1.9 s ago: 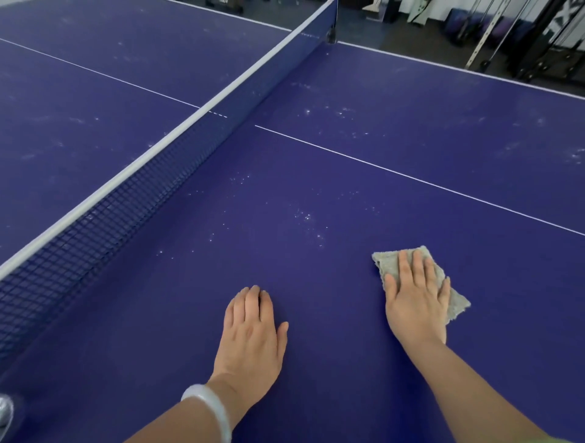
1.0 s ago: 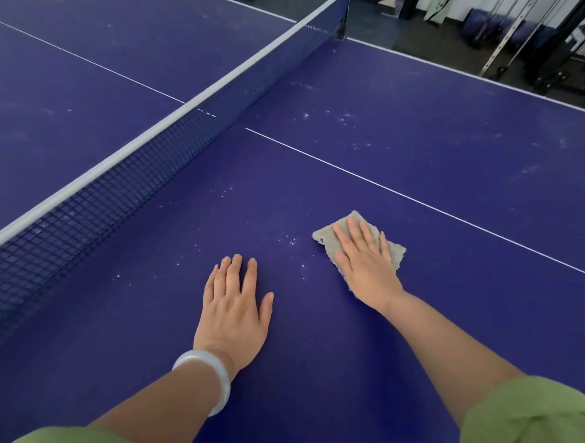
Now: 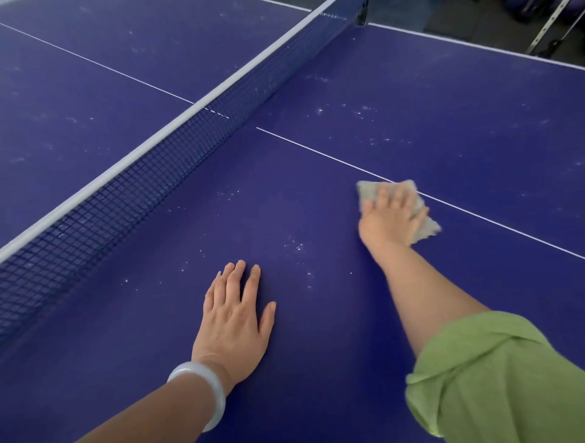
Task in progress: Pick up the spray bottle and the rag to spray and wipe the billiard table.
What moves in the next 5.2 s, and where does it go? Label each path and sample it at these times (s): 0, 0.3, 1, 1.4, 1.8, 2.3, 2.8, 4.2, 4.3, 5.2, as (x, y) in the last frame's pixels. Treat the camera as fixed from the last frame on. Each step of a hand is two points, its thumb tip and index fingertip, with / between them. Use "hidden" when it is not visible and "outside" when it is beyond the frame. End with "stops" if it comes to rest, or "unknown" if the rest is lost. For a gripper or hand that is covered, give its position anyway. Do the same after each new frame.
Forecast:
grey folded rag: (397, 211) (346, 219) (359, 301) (361, 317) (343, 298) (340, 231) (318, 186) (262, 236) (240, 253) (229, 235)
left hand: (270, 301)/(253, 269) (270, 301)/(253, 269) (266, 302)/(253, 270) (197, 337)/(197, 302) (175, 342)/(163, 310) (174, 342)/(164, 308) (176, 342)/(163, 308) (173, 342)/(165, 310) (171, 341)/(164, 308) (85, 379)/(77, 344)
right hand: (372, 206)/(384, 184) (326, 222)/(326, 198) (333, 285)/(359, 262) (333, 302)/(362, 279) (325, 274)/(357, 262) (317, 226)/(334, 206) (296, 181)/(309, 166) (242, 235)/(245, 209) (222, 256)/(225, 224) (199, 229)/(220, 209)

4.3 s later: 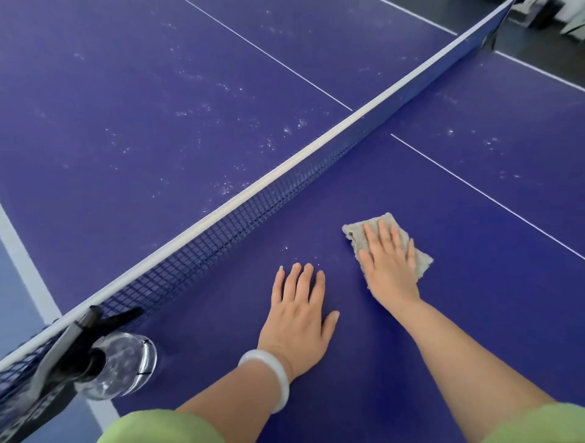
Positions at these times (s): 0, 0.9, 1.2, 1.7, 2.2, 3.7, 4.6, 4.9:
grey folded rag: (387, 250) (370, 230) (291, 260) (313, 295) (372, 354) outside outside outside
left hand: (332, 312)/(316, 281) (263, 323)/(244, 291) (263, 324)/(244, 291) (263, 324)/(244, 288) (264, 325)/(246, 286) (230, 412)/(225, 358) outside outside
right hand: (370, 248)/(374, 220) (346, 219)/(362, 204) (272, 266)/(262, 240) (294, 310)/(290, 273) (345, 355)/(356, 319) outside outside outside

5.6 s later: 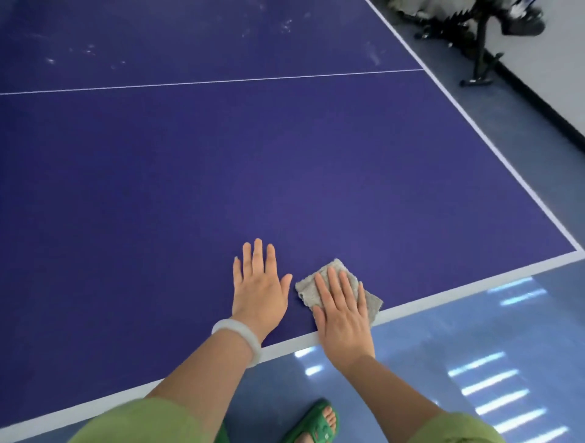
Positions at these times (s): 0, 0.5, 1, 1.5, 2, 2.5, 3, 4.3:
grey folded rag: (338, 295) (395, 283) (458, 275) (448, 264) (488, 252) (481, 236) (490, 244) (551, 224)
left hand: (288, 271)/(267, 241) (323, 281)/(284, 243) (324, 283)/(285, 244) (318, 284)/(279, 245) (442, 262)/(424, 208) (446, 260)/(426, 207) (447, 258)/(426, 206) (523, 243)/(482, 200)
right hand: (319, 305)/(322, 279) (377, 278)/(387, 259) (437, 266)/(446, 253) (432, 269)/(428, 246) (473, 254)/(470, 233) (469, 242)/(464, 224) (476, 252)/(471, 232) (556, 226)/(554, 234)

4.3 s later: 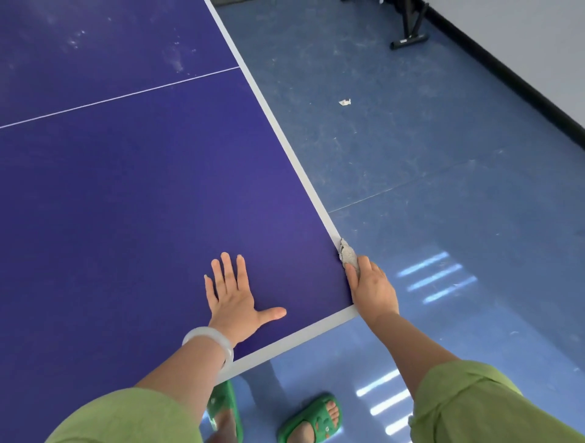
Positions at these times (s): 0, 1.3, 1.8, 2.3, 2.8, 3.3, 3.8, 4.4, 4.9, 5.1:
grey folded rag: (350, 260) (426, 172) (413, 118) (341, 51) (293, 24) (220, 22) (215, 63) (219, 71) (176, 66) (174, 76)
left hand: (287, 304)/(235, 255) (381, 175)/(356, 173) (379, 138)/(350, 139) (306, 71)/(285, 79) (278, 49)/(264, 61) (241, 65)/(230, 81) (213, 91)/(201, 108) (207, 94)/(198, 119) stops
right hand: (349, 265)/(358, 271) (422, 164)/(429, 170) (410, 111)/(415, 115) (338, 44)/(345, 51) (290, 20)/(298, 23) (219, 20)/(225, 20) (219, 63)/(205, 65) (224, 74)/(213, 81) (177, 68)/(156, 66) (174, 79)/(153, 80)

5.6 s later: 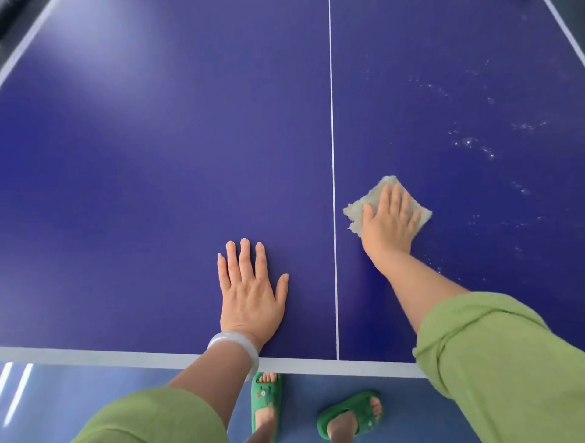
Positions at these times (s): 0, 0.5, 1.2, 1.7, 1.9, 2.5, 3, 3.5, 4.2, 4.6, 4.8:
grey folded rag: (388, 211) (390, 273) (438, 330) (437, 298) (502, 255) (453, 202) (461, 257) (490, 304) (531, 323) outside (561, 325)
left hand: (283, 273)/(256, 249) (284, 274)/(256, 247) (375, 277)/(347, 246) (373, 279)/(342, 252) (372, 280)/(342, 252) (373, 279)/(343, 252) (373, 279)/(343, 252) (375, 280)/(343, 252) (427, 281)/(407, 254) (472, 282)/(435, 258) (471, 281)/(433, 258)
right hand: (372, 207)/(390, 187) (374, 271)/(394, 245) (422, 334)/(423, 298) (423, 303)/(417, 270) (490, 255)/(495, 230) (441, 202)/(442, 177) (450, 263)/(445, 233) (478, 308)/(480, 276) (517, 328)/(512, 293) outside (545, 330)/(540, 294)

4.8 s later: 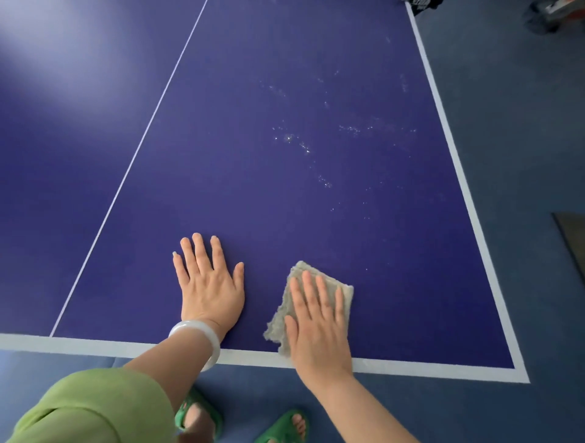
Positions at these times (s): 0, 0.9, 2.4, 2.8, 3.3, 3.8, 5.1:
grey folded rag: (311, 309) (359, 233) (407, 309) (408, 310) (449, 303) (476, 300) (451, 248)
left hand: (237, 264)/(209, 241) (237, 263)/(210, 242) (236, 265)/(209, 241) (314, 262)/(291, 239) (342, 273)/(310, 247) (339, 275)/(307, 253) (343, 273)/(314, 254)
right hand: (292, 313)/(301, 279) (343, 225)/(365, 207) (392, 308)/(407, 282) (392, 307)/(409, 280) (435, 298)/(451, 274) (462, 292)/(476, 272) (440, 251)/(440, 222)

